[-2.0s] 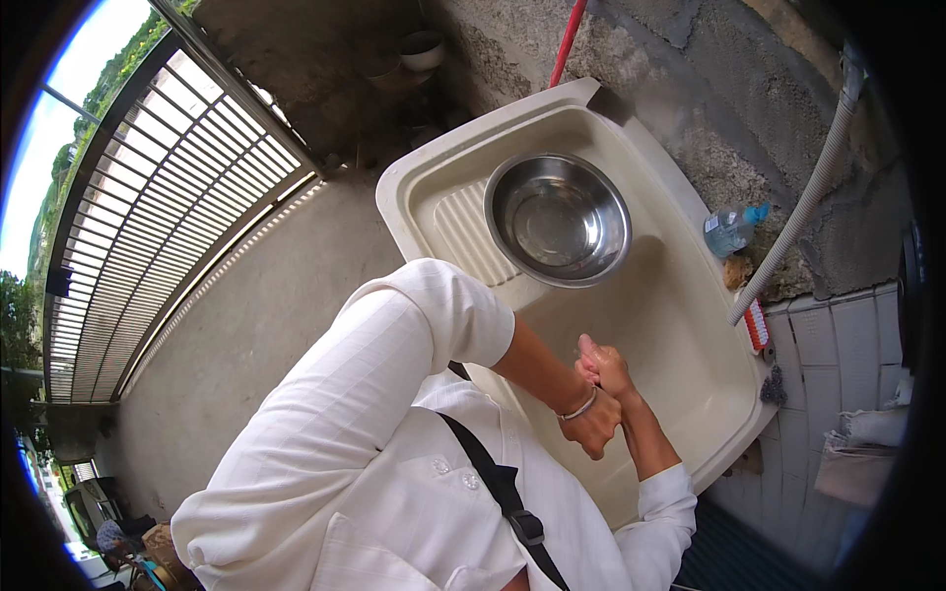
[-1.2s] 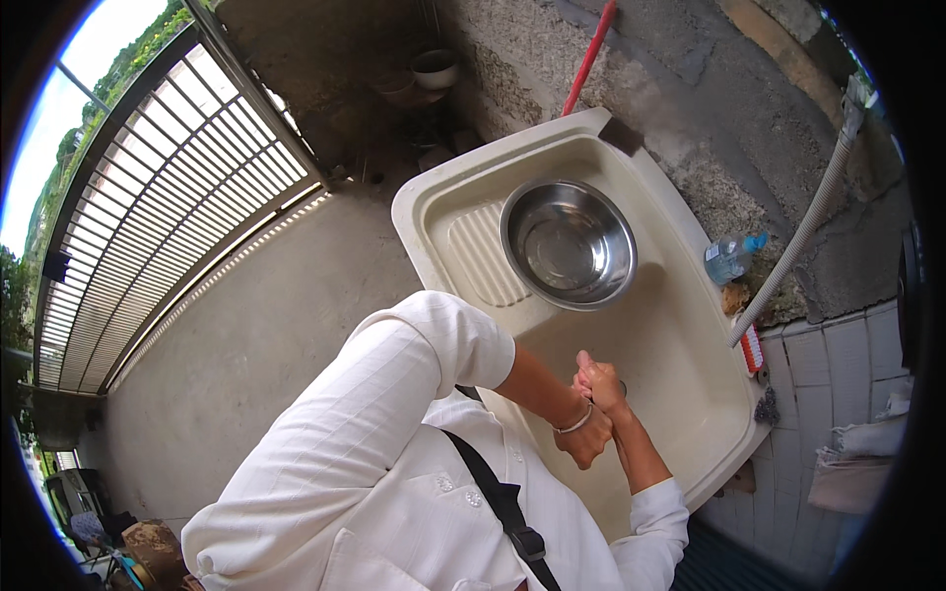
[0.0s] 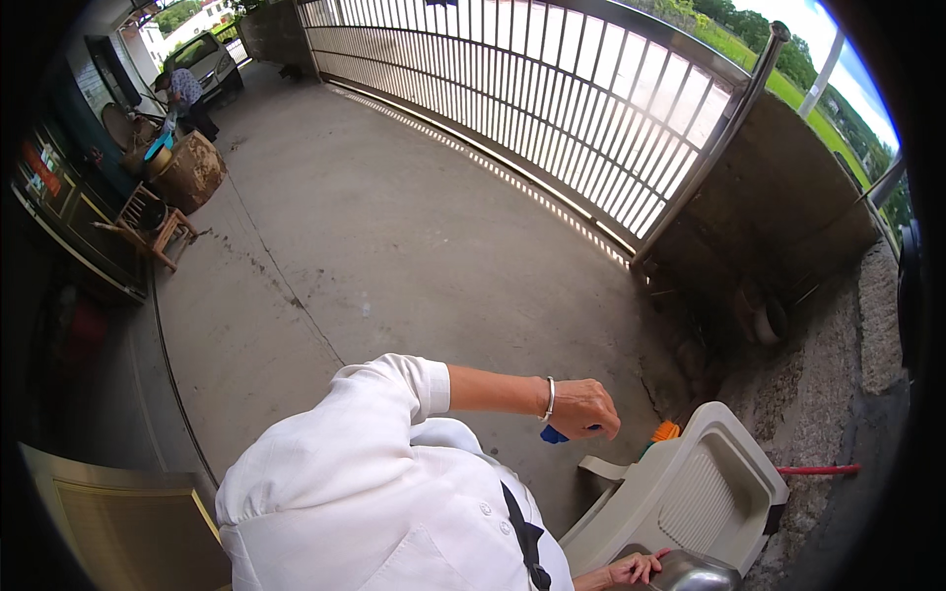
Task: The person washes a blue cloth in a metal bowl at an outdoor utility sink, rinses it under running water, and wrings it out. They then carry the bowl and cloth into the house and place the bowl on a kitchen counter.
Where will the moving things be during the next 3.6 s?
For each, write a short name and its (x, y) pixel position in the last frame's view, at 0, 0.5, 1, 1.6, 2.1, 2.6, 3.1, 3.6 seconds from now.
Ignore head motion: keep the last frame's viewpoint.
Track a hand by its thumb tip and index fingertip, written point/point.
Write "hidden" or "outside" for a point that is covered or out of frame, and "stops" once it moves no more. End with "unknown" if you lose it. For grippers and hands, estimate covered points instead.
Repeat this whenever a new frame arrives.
stainless steel bowl: (695, 573) (689, 332) (555, 241) (402, 242) (334, 254) (247, 260) (196, 279) (190, 280)
blue cloth: (557, 433) (428, 353) (327, 464) (329, 470) (281, 453) (246, 433) (209, 435) (160, 413)
left hand: (601, 430)/(605, 435) (446, 331)/(465, 308) (325, 451)/(320, 427) (326, 465)/(319, 450) (276, 453)/(270, 446) (242, 433)/(242, 442) (208, 435)/(208, 442) (157, 408)/(157, 418)
right hand: (654, 569)/(669, 548) (655, 382)/(643, 363) (581, 270)/(584, 260) (423, 248)/(427, 242) (341, 259)/(342, 263) (251, 260)/(253, 263) (201, 275)/(206, 272) (188, 283)/(190, 284)

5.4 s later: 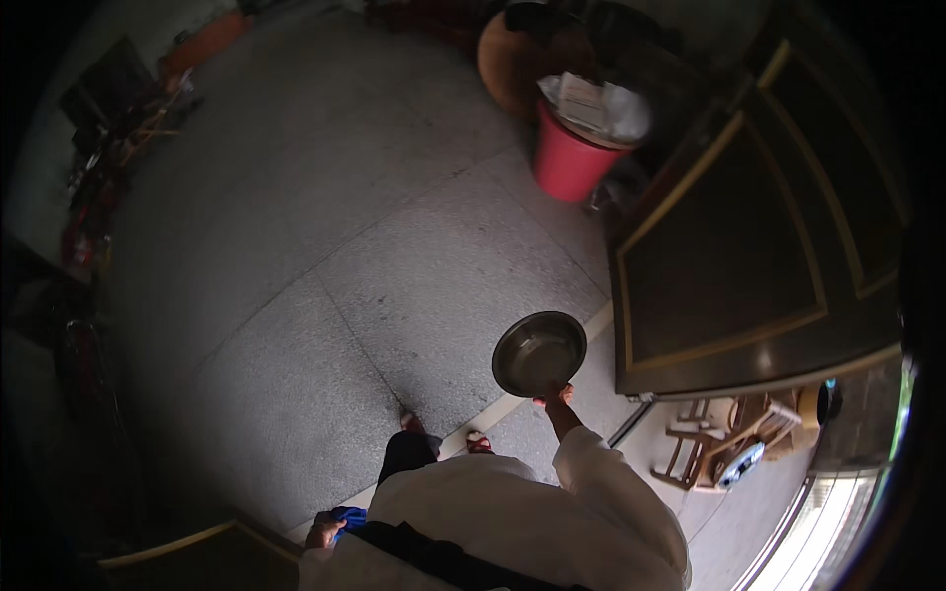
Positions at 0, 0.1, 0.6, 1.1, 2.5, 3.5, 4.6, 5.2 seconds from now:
stainless steel bowl: (540, 355) (518, 328) (475, 246) (388, 142) (286, 46) (276, 28) (264, 17) (260, 16)
blue cloth: (349, 520) (345, 504) (293, 244) (261, 285) (239, 123) (232, 75) (233, 55) (231, 44)
left hand: (347, 525)/(339, 519) (340, 507)/(333, 503) (287, 253)/(287, 257) (266, 279)/(262, 284) (242, 119)/(242, 123) (234, 73)/(233, 77) (234, 53)/(233, 56) (230, 43)/(229, 46)
right hand: (546, 373)/(547, 380) (529, 347)/(531, 353) (478, 265)/(482, 271) (396, 150)/(398, 157) (293, 47)/(293, 50) (278, 29)/(278, 32) (266, 17)/(265, 19) (261, 16)/(260, 18)

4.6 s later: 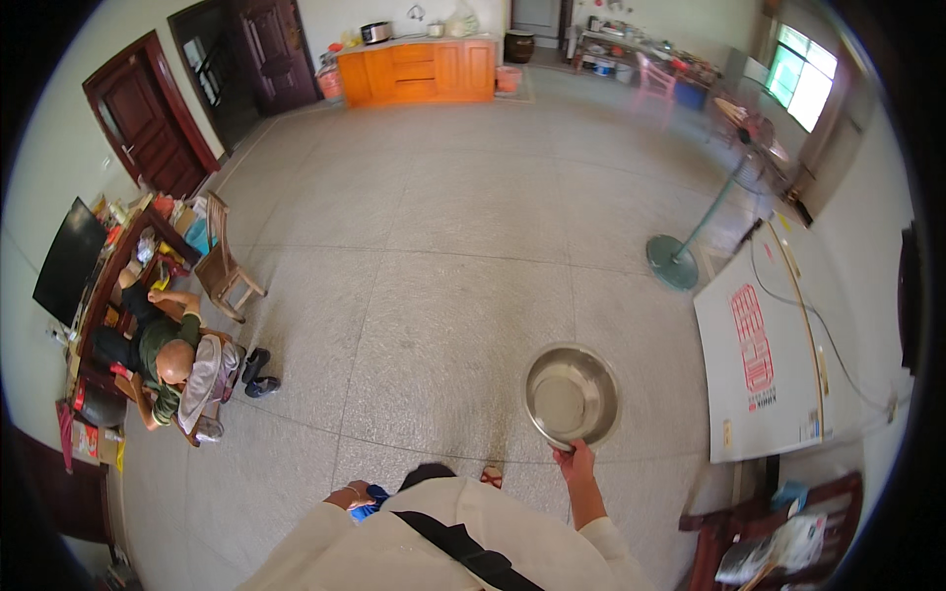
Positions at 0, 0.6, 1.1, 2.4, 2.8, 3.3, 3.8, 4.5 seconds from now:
stainless steel bowl: (571, 396) (566, 242) (580, 155) (584, 75) (582, 65) (578, 59) (559, 44) (539, 35)
blue cloth: (368, 502) (414, 303) (460, 212) hidden (523, 81) (529, 71) (525, 66) (520, 55)
left hand: (375, 502)/(370, 494) (411, 304)/(407, 304) (459, 211)/(453, 213) (522, 97)/(518, 99) (523, 80)/(519, 81) (529, 70)/(528, 72) (527, 65)/(524, 67) (520, 53)/(518, 55)
right hand: (571, 440)/(564, 435) (568, 268)/(562, 269) (581, 168)/(577, 171) (586, 81)/(584, 83) (581, 68)/(580, 70) (582, 61)/(580, 63) (564, 46)/(562, 47) (544, 37)/(543, 38)

